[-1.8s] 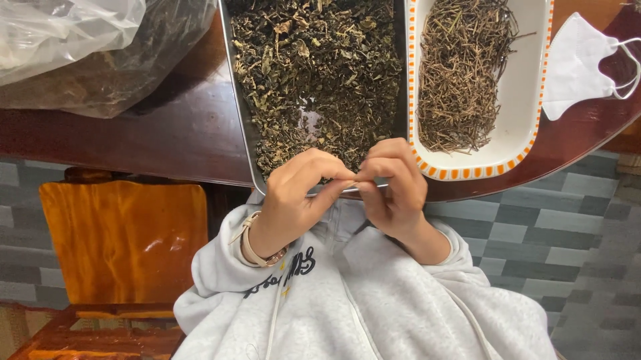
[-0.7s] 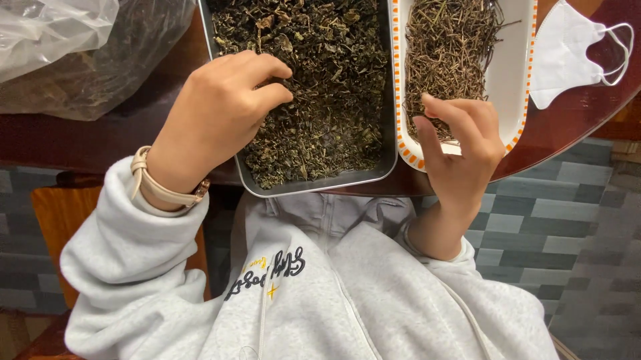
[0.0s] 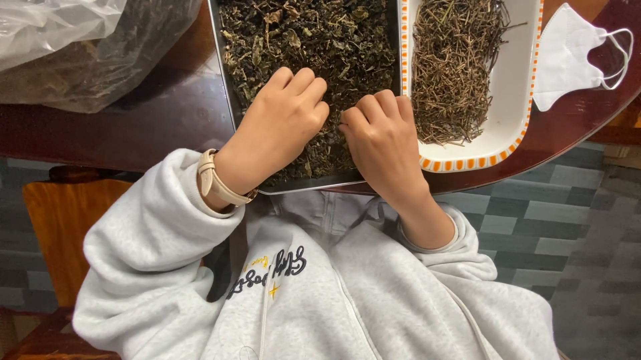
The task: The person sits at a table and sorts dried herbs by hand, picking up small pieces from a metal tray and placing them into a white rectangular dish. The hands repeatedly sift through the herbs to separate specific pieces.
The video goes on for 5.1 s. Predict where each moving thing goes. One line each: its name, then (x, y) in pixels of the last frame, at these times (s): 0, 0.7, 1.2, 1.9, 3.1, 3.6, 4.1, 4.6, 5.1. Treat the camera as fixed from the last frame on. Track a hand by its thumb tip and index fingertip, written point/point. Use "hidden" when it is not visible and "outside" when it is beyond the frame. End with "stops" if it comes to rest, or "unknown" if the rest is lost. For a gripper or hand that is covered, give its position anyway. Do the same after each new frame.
small dried herb stem: hidden hidden (346, 121) (335, 152) hidden hidden hidden hidden hidden
small dried herb sprig: hidden hidden hidden hidden hidden (322, 142) (321, 156) (322, 168) (321, 171)
left hand: (312, 106)/(309, 118) (294, 124)/(291, 130) (296, 134)/(292, 141) (310, 154)/(310, 160) (320, 104)/(308, 86) (315, 140)/(312, 140) (314, 158)/(314, 158) (318, 165)/(312, 169) (318, 165)/(319, 172)
right hand: (344, 115)/(353, 125) (337, 107)/(331, 100) (347, 115)/(350, 119) (342, 146)/(336, 152) (451, 105)/(452, 105) (429, 119)/(426, 121) (330, 156)/(335, 159) (330, 156)/(331, 165) (326, 159)/(326, 166)

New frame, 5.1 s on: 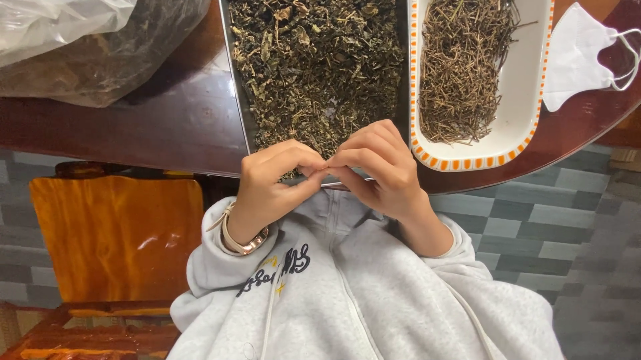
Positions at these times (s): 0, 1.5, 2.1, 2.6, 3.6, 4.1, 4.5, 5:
left hand: (323, 162)/(324, 169) (324, 117)/(329, 127) (309, 136)/(312, 143) (308, 141)/(311, 145) (312, 141)/(313, 147) (310, 137)/(316, 143) stops
right hand: (331, 156)/(332, 163) (435, 101)/(445, 98) (353, 130)/(356, 125) (361, 121)/(357, 126) (360, 130)/(354, 123) (353, 112)/(353, 118) (338, 107)/(326, 118) (338, 112)/(341, 118)

